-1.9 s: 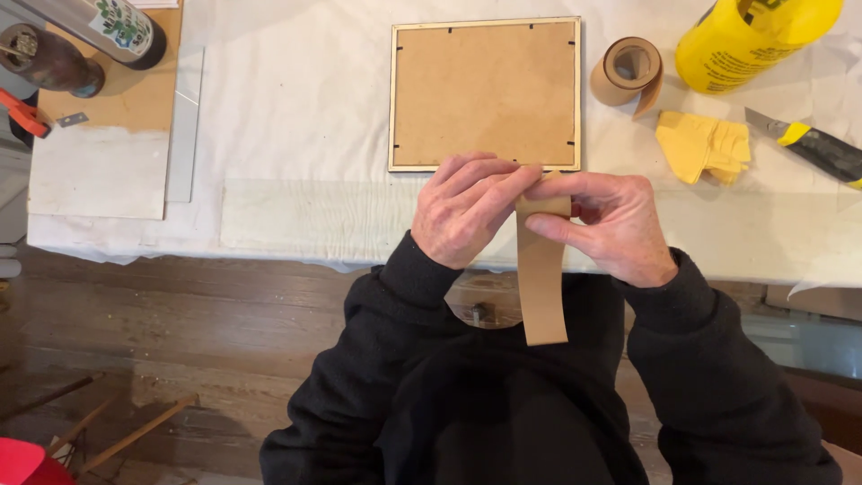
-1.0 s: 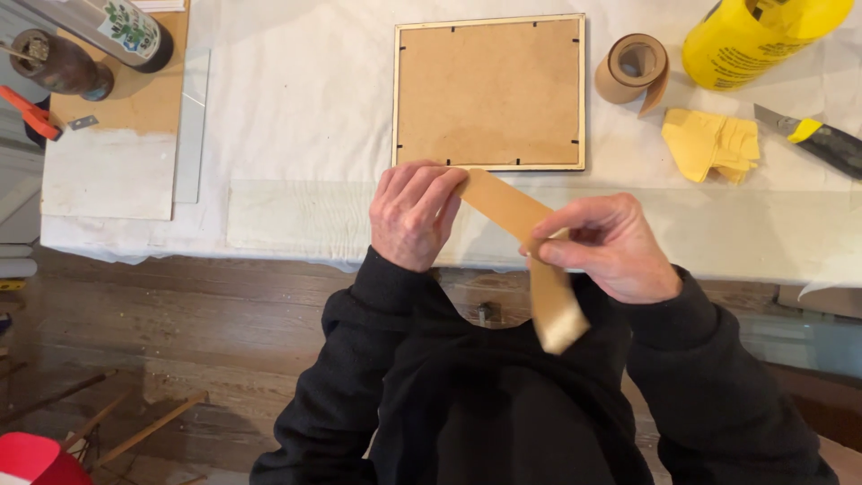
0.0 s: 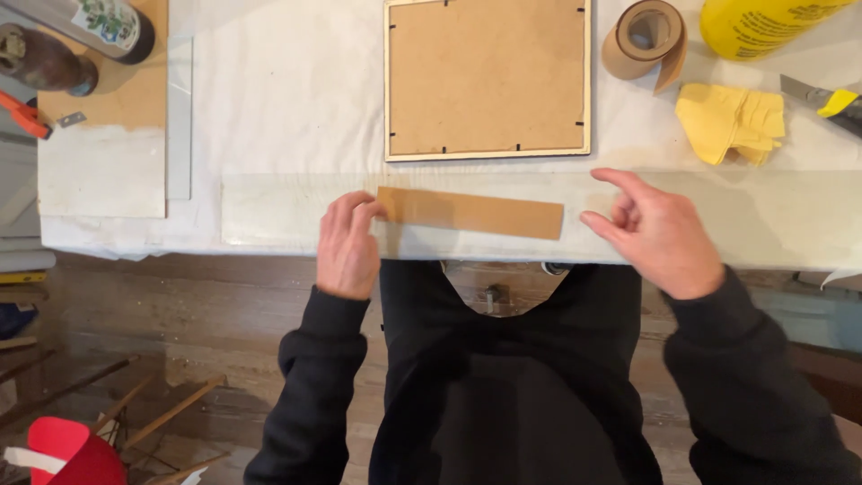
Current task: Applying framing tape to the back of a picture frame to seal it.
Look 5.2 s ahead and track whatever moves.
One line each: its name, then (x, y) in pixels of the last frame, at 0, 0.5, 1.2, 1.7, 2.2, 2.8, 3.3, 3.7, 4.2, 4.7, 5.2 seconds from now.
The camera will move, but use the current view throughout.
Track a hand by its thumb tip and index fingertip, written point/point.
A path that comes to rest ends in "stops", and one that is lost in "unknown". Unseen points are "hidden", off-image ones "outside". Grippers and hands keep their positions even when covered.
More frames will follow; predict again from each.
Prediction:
strip of brown paper tape: (470, 213) (444, 196) (444, 196) (444, 196) (444, 196) (444, 196) (444, 196) (465, 220) (472, 219) (475, 219) (441, 219)
black foam brush with wooden handle: hidden outside outside outside (735, 74) (592, 203) (588, 204) (594, 198) (608, 211) (616, 216) (508, 208)
left hand: (366, 233)/(380, 210) (751, 107)/outside (813, 31)/outside (820, 34)/outside (556, 185)/(529, 124) (434, 238)/(376, 186) (424, 236)/(374, 190) (386, 221)/(356, 190) (399, 223)/(370, 191) (394, 211)/(378, 191) (399, 213)/(388, 206)
right hand: (587, 220)/(595, 176) outside outside outside unknown

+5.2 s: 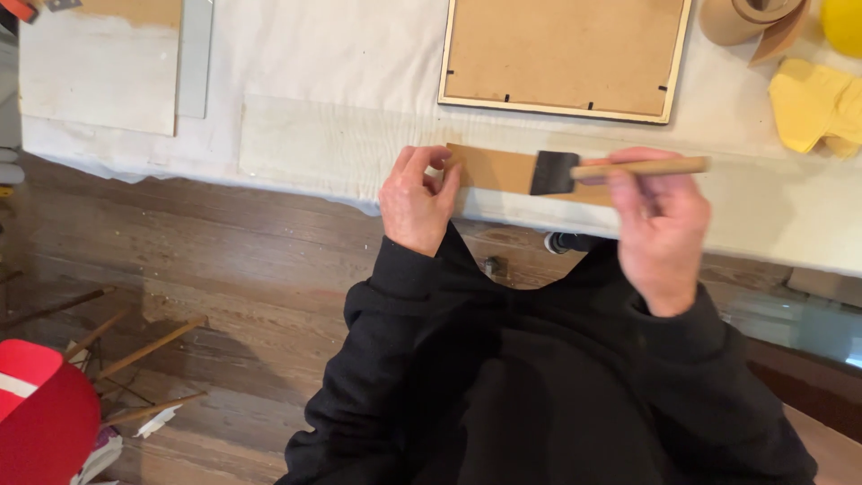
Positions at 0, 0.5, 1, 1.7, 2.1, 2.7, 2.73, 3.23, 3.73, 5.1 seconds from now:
black foam brush with wooden handle: (599, 171) (505, 165) (586, 176) (556, 172) (585, 184) (658, 181) (651, 179) (649, 145) (444, 162) hidden
left hand: (458, 166)/(447, 156) (451, 170)/(447, 161) (453, 172)/(451, 161) (446, 174)/(448, 163) (447, 175)/(450, 162) (457, 175)/(455, 165) (457, 174)/(455, 165) (597, 247)/(585, 202) (625, 248)/(594, 213) (601, 247)/(612, 181)
right hand: (620, 173)/(621, 165) (508, 169)/(519, 155) (591, 177)/(607, 163) (563, 175)/(571, 161) (588, 188)/(604, 174) (674, 184)/(692, 179) (665, 181)/(680, 178) (646, 146)/(664, 131) (442, 177)/(462, 155) unknown

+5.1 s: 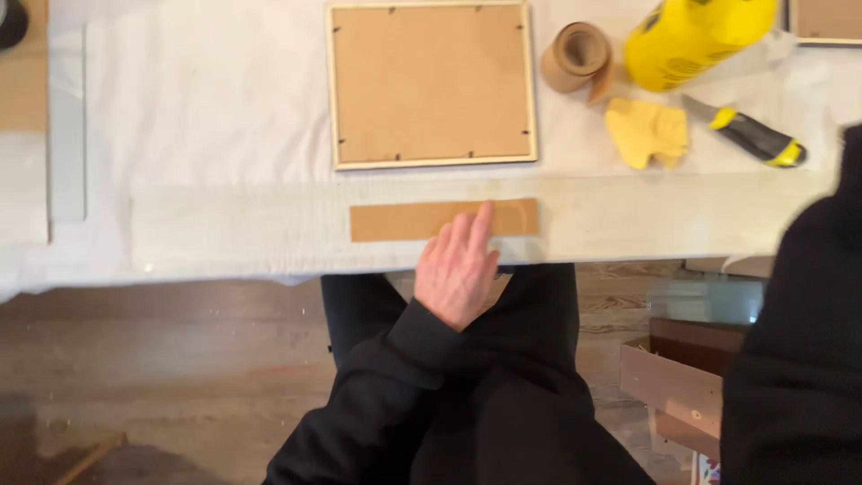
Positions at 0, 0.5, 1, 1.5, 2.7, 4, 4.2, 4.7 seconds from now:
strip of brown paper tape: (443, 218) (443, 218) (443, 218) (443, 218) (460, 201) (452, 193) (463, 188) (469, 130)
left hand: (498, 255)/(491, 197) (501, 248)/(501, 187) (498, 246)/(489, 186) (498, 243)/(485, 187) (501, 249)/(478, 189) (421, 231)/(379, 178) (397, 226)/(364, 167) (373, 149)/(354, 89)

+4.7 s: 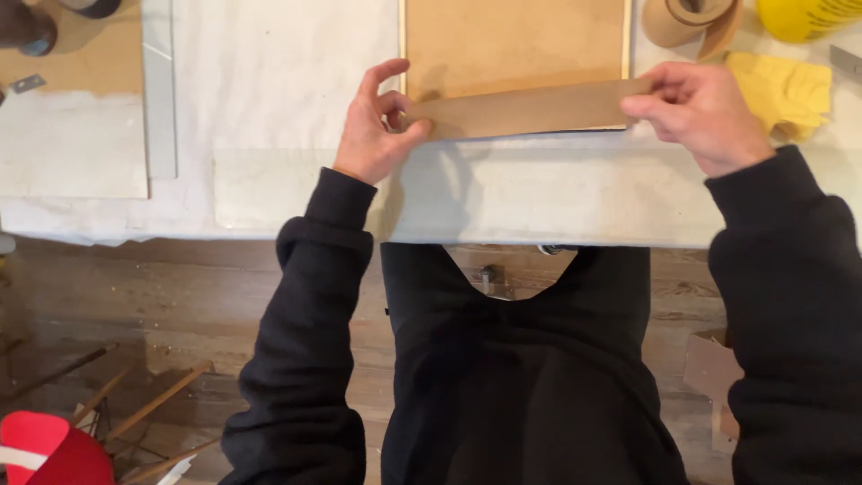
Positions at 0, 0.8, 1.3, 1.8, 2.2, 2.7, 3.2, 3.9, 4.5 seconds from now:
right hand: (631, 106)/(633, 99) (613, 114)/(617, 105) (610, 121)/(617, 107) (609, 125)/(616, 106) (608, 129)/(618, 105) (605, 131)/(617, 103) (636, 112)/(646, 91) (626, 126)/(647, 105) (632, 121)/(654, 98)

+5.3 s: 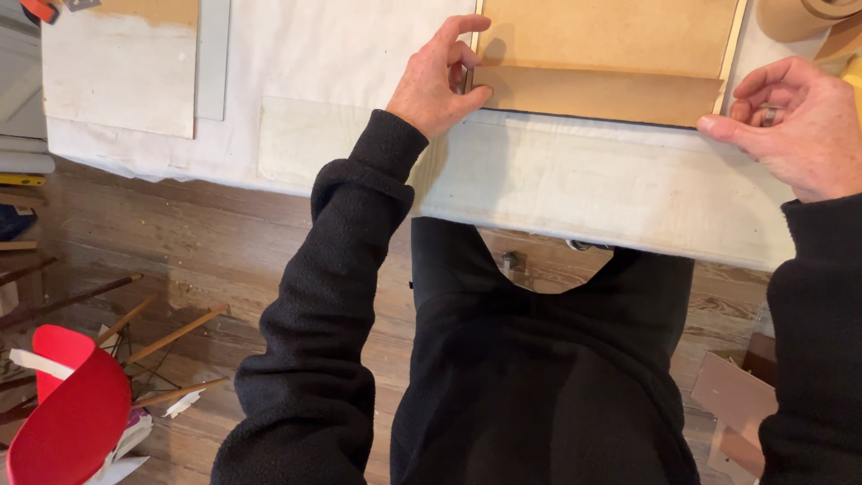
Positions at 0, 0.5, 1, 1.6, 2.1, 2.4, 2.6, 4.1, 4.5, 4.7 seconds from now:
strip of brown paper tape: (597, 96) (597, 95) (597, 99) (585, 98) (581, 102) stops
folded yellow cloth: (854, 73) (854, 73) (854, 73) (854, 73) (854, 73) (854, 73) (854, 73) (854, 73) (861, 100) (717, 116)
left hand: (483, 92)/(484, 25) (486, 100)/(488, 31) (486, 102)/(491, 41) (482, 151)/(462, 113) (488, 150)/(466, 104) (469, 146)/(470, 103) (466, 144)/(472, 103) (526, 275)/(525, 259) (515, 272)/(520, 249) (472, 164)/(452, 133)
right hand: (710, 122)/(741, 104) (712, 121)/(743, 101) (711, 123)/(742, 108) (573, 179)/(578, 154) (543, 178)/(542, 148) (493, 167)/(494, 132) (527, 170)/(529, 135) (711, 310)/(707, 288) (850, 131)/(850, 109) (712, 152)/(689, 121)

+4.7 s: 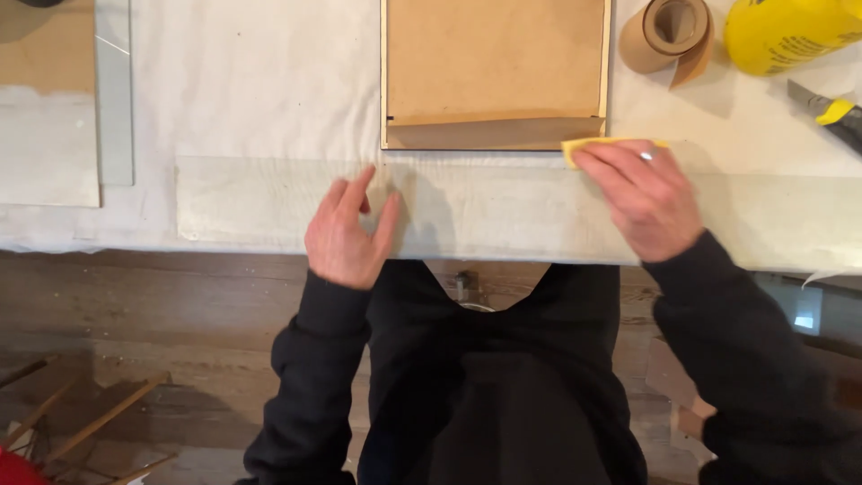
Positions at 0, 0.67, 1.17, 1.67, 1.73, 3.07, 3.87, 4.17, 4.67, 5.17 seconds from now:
folded yellow cloth: (606, 145) (380, 142) (365, 144) (410, 140) (424, 139) (533, 129) (554, 114) (406, 114) (546, 108) (385, 129)
left hand: (397, 202)/(374, 174) (388, 191)/(363, 149) (399, 197)/(378, 163) (407, 199)/(386, 178) (407, 198)/(386, 180) (395, 198)/(364, 164) (404, 197)/(378, 176) (405, 200)/(384, 193) (408, 197)/(380, 178) (403, 203)/(382, 186)
right hand: (608, 175)/(585, 150) (427, 175)/(402, 149) (416, 172)/(391, 145) (435, 174)/(409, 148) (455, 171)/(426, 145) (565, 163)/(536, 136) (559, 165)/(533, 130) (403, 152)/(380, 117) (557, 151)/(540, 122) (392, 157)/(371, 125)

